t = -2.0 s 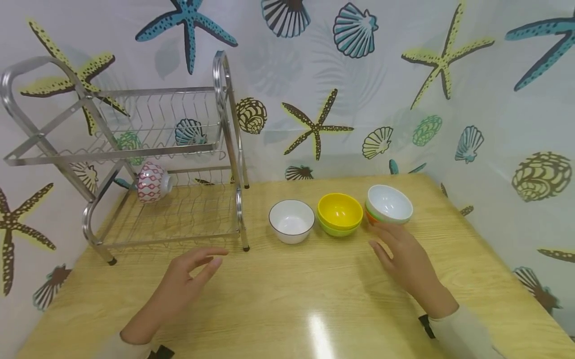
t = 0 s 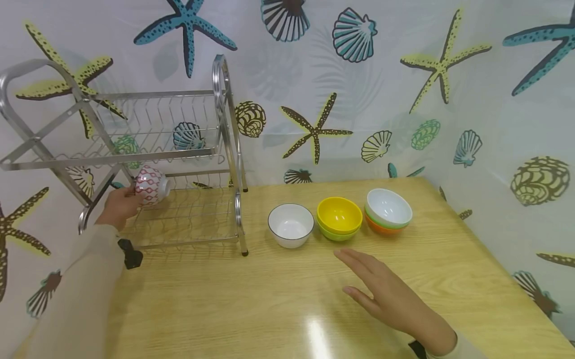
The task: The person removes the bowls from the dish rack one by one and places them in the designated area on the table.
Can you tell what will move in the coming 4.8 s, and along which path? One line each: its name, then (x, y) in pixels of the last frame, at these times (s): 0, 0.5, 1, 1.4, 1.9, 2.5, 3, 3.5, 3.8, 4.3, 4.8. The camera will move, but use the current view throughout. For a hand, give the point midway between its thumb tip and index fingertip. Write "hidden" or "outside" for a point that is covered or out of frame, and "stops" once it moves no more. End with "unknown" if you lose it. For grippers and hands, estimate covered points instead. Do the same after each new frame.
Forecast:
red and blue patterned bowl: (152, 185) (151, 187) (151, 186) (151, 186) (153, 186) (157, 185) (158, 188) (164, 199) (169, 201) (181, 212) (193, 224)
left hand: (149, 189) (148, 189) (147, 190) (147, 190) (148, 187) (153, 187) (152, 189) (158, 199) (161, 203) (171, 212) (182, 230)
right hand: (340, 267) (338, 268) (337, 269) (337, 270) (336, 270) (338, 273) (337, 276) (336, 277) stops

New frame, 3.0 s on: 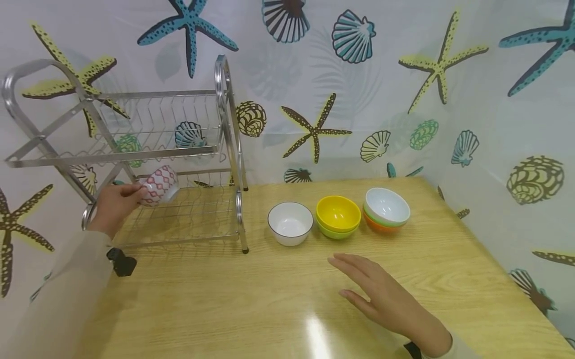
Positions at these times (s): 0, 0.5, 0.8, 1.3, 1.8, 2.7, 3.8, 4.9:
red and blue patterned bowl: (160, 186) (166, 197) (171, 198) (183, 209) (195, 221) (260, 255) (305, 288) (332, 270)
left hand: (154, 187) (160, 197) (163, 200) (173, 209) (184, 227) (246, 269) (285, 301) (288, 282)
right hand: (335, 273) (335, 274) (333, 275) (333, 273) (330, 273) (323, 273) (327, 305) (352, 291)

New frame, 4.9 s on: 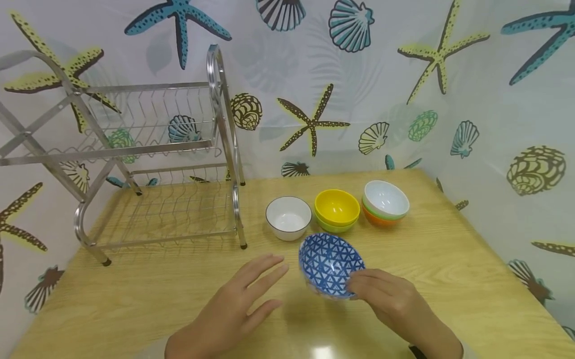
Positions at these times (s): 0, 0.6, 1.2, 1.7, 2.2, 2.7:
red and blue patterned bowl: (331, 266) (424, 209) (437, 196) (431, 203) (426, 197) (426, 197)
left hand: (286, 279) (256, 267) (247, 274) (250, 276) (258, 279) (245, 268)
right hand: (351, 286) (422, 232) (429, 208) (423, 211) (415, 210) (415, 212)

